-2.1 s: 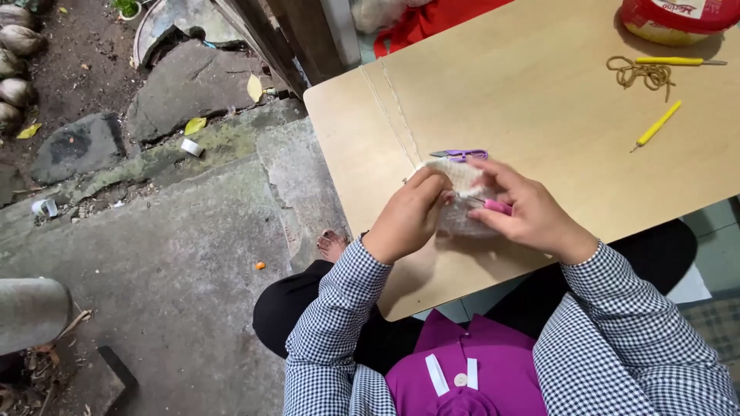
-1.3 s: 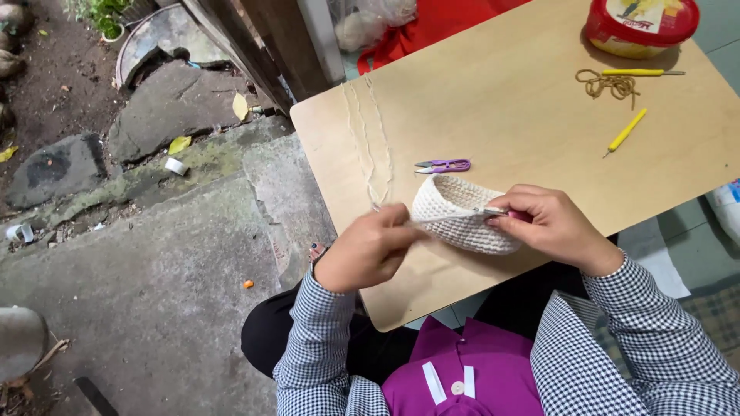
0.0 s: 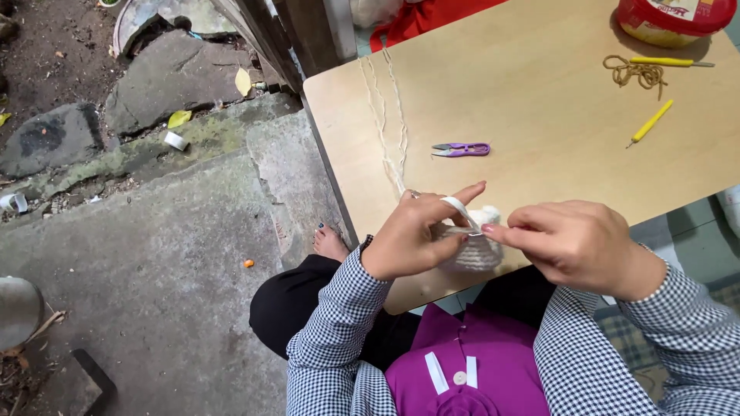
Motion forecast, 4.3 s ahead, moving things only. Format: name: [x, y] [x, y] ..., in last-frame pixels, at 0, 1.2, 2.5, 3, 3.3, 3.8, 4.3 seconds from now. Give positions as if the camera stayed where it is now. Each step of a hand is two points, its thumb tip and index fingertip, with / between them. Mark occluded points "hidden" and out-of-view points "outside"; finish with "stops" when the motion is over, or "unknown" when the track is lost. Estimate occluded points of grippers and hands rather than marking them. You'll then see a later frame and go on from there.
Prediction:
white crocheted pouch with working yarn: [474, 240] [466, 196] [462, 234] [468, 256] [482, 243] [473, 268] [482, 265]
pink-handled crochet hook: [486, 232] [487, 224] [492, 229] [508, 247] [501, 236] [495, 239] [498, 244]
left hand: [458, 240]/[461, 230] [461, 216]/[479, 184] [473, 241]/[460, 144] [460, 252]/[462, 244] [465, 228]/[483, 193] [472, 242]/[492, 205] [485, 252]/[506, 200]
right hand: [530, 230]/[487, 228] [488, 230]/[483, 219] [504, 237]/[491, 230] [508, 259]/[485, 234] [510, 245]/[486, 226] [489, 246]/[473, 225] [493, 246]/[473, 221]

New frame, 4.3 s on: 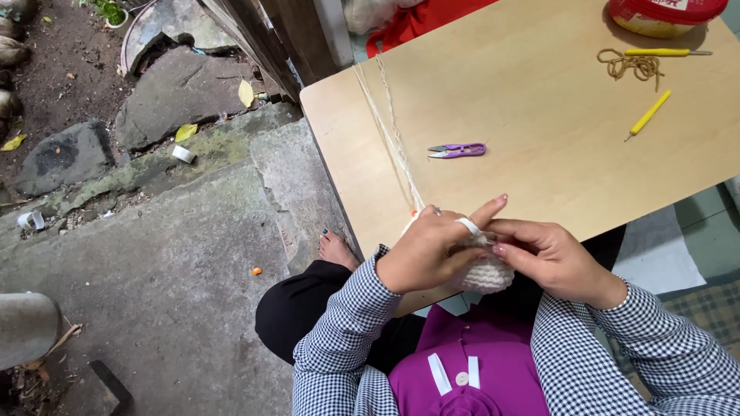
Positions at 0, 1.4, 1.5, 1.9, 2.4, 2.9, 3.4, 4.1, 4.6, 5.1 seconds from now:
white crocheted pouch with working yarn: [482, 266] [475, 279] [472, 281] [491, 278] [488, 253] [484, 241] [493, 208] [486, 236] [485, 204] [497, 268]
pink-handled crochet hook: [497, 244] [517, 238] [519, 240] [505, 249] [500, 236] [523, 241] [495, 222] [512, 239] [514, 234] [518, 236]
left hand: [485, 252]/[502, 200] [464, 256]/[452, 245] [464, 258]/[456, 248] [478, 255]/[472, 247] [478, 251]/[474, 240] [472, 246]/[494, 217] [486, 229]/[483, 218] [471, 241]/[471, 232] [500, 237]/[500, 194] [478, 255]/[465, 245]
right hand: [493, 246]/[471, 222] [525, 242]/[504, 233] [532, 239]/[507, 234] [508, 252]/[486, 234] [523, 246]/[497, 234] [533, 249]/[495, 237] [499, 228]/[497, 217] [534, 252]/[503, 236] [520, 240]/[505, 215] [534, 243]/[523, 234]

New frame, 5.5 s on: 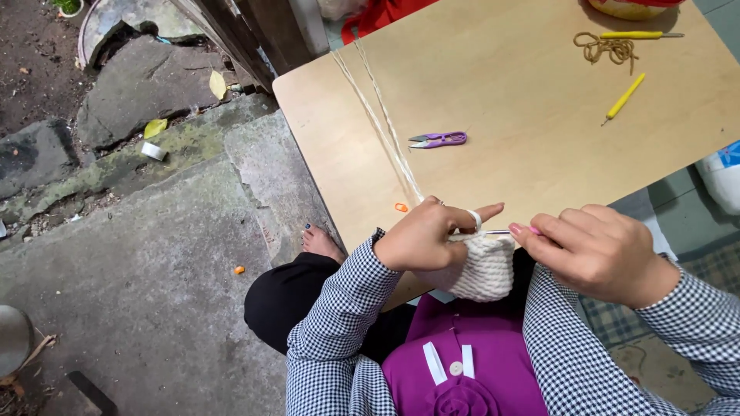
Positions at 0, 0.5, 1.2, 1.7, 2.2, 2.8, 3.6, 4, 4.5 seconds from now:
white crocheted pouch with working yarn: [478, 266] [490, 249] [472, 227] [476, 212] [485, 224] [481, 213] [510, 185] [493, 243] [483, 260]
pink-handled crochet hook: [523, 231] [495, 232] [511, 230] [487, 216] [520, 229] [522, 231] [502, 218] [520, 223] [523, 232]
left hand: [453, 249]/[448, 234] [478, 250]/[475, 241] [461, 235]/[479, 200] [480, 223]/[474, 215] [474, 232]/[461, 229] [467, 227]/[491, 186] [509, 231]/[504, 162] [478, 236]/[471, 221] [469, 246]/[488, 230]
right hand: [529, 233]/[517, 231] [512, 241]/[486, 223] [521, 234]/[483, 225] [492, 219]/[497, 207] [528, 227]/[491, 217] [532, 231]/[491, 220] [511, 233]/[499, 218] [523, 228]/[526, 215] [544, 234]/[531, 228]

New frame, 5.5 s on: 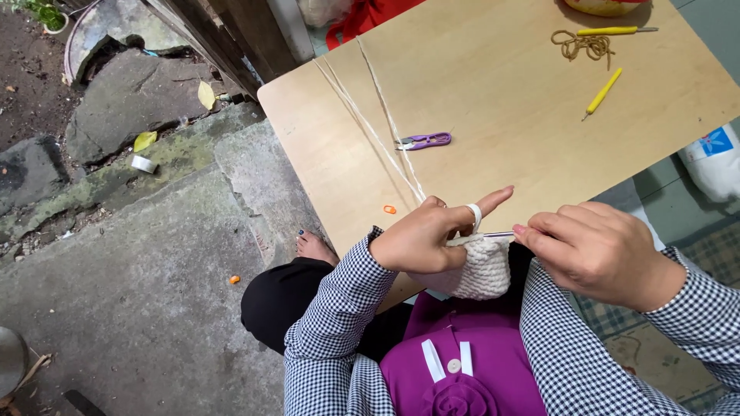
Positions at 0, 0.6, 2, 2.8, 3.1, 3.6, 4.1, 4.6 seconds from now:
white crocheted pouch with working yarn: [474, 267] [474, 271] [470, 219] [462, 204] [472, 192] [463, 220] [476, 192] [483, 247]
pink-handled crochet hook: [515, 233] [526, 233] [496, 225] [515, 227] [487, 210] [519, 224] [494, 215] [505, 226]
left hand: [456, 249]/[469, 235] [455, 250]/[456, 240] [463, 240]/[484, 212] [464, 232]/[487, 205] [473, 224]/[471, 209] [457, 224]/[461, 208] [490, 232]/[483, 174] [465, 245]/[460, 237]
right hand: [534, 237]/[520, 231] [526, 231]/[532, 239] [512, 237]/[489, 220] [520, 232]/[486, 221] [491, 215]/[494, 211] [519, 229]/[502, 221] [500, 223]/[489, 200] [511, 232]/[510, 219]

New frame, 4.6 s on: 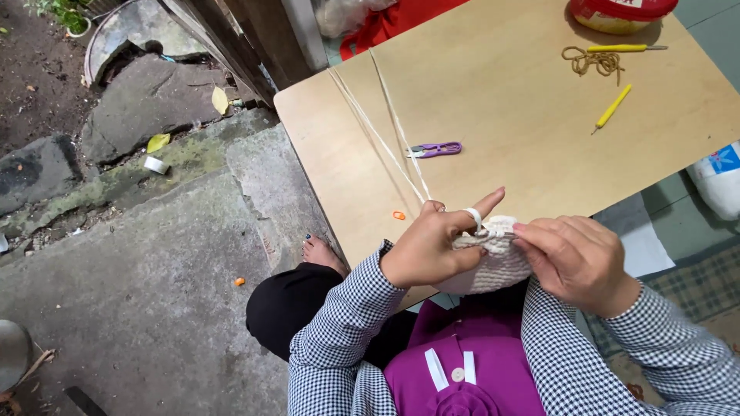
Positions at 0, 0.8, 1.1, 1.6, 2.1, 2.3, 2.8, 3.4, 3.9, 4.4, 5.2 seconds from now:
white crocheted pouch with working yarn: [490, 255] [479, 271] [486, 265] [463, 214] [476, 213] [476, 224] [485, 205] [489, 254] [480, 266] [486, 257] [471, 206]
pink-handled crochet hook: [513, 235] [526, 249] [493, 242] [518, 237] [490, 226] [492, 224] [506, 236] [512, 232] [518, 237] [496, 234] [496, 236]
left hand: [472, 252]/[468, 245] [464, 260]/[470, 254] [487, 264]/[486, 249] [462, 239]/[479, 207] [479, 235]/[473, 228] [473, 238]/[466, 228] [480, 236]/[496, 227] [475, 251]/[464, 245] [460, 257]/[456, 245] [486, 258]/[492, 242] [494, 242]/[498, 225]
right hand: [520, 241]/[518, 228] [541, 259]/[527, 243] [517, 254]/[492, 239] [521, 242]/[486, 231] [493, 229]/[499, 220] [501, 232]/[488, 222] [510, 245]/[493, 220] [519, 239]/[515, 226] [539, 245]/[526, 237] [516, 245]/[493, 231] [508, 238]/[496, 232]

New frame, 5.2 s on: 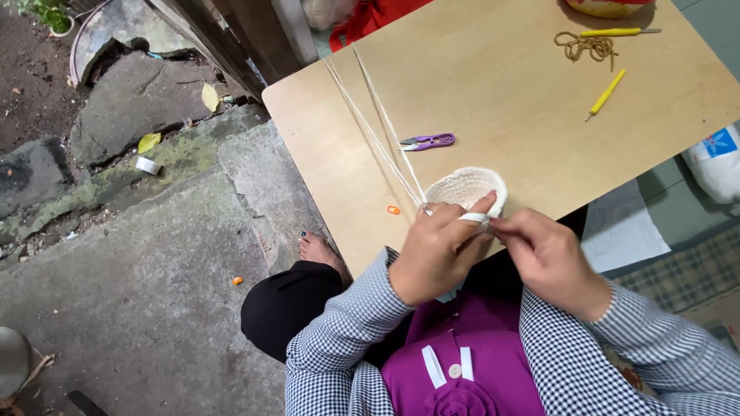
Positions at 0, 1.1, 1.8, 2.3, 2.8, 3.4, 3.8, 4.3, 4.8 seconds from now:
white crocheted pouch with working yarn: [465, 200] [477, 210] [475, 249] [473, 252] [469, 224] [449, 191] [469, 230] [470, 191] [476, 213]
pink-handled crochet hook: [491, 229] [498, 222] [514, 224] [526, 242] [515, 239] [488, 216] [508, 222] stops
left hand: [489, 235]/[492, 218] [503, 243]/[492, 177] [464, 243]/[463, 232] [462, 251]/[468, 242] [467, 242]/[485, 200] [479, 216]/[484, 186] [472, 232]/[463, 224] [480, 230]/[498, 199] [492, 238]/[487, 235]
right hand: [503, 231]/[491, 226] [505, 232]/[492, 209] [531, 230]/[519, 222] [536, 247]/[522, 242] [538, 248]/[494, 239] [501, 223]/[490, 211] [505, 228]/[484, 218] [510, 234]/[497, 214] [520, 234]/[508, 218]

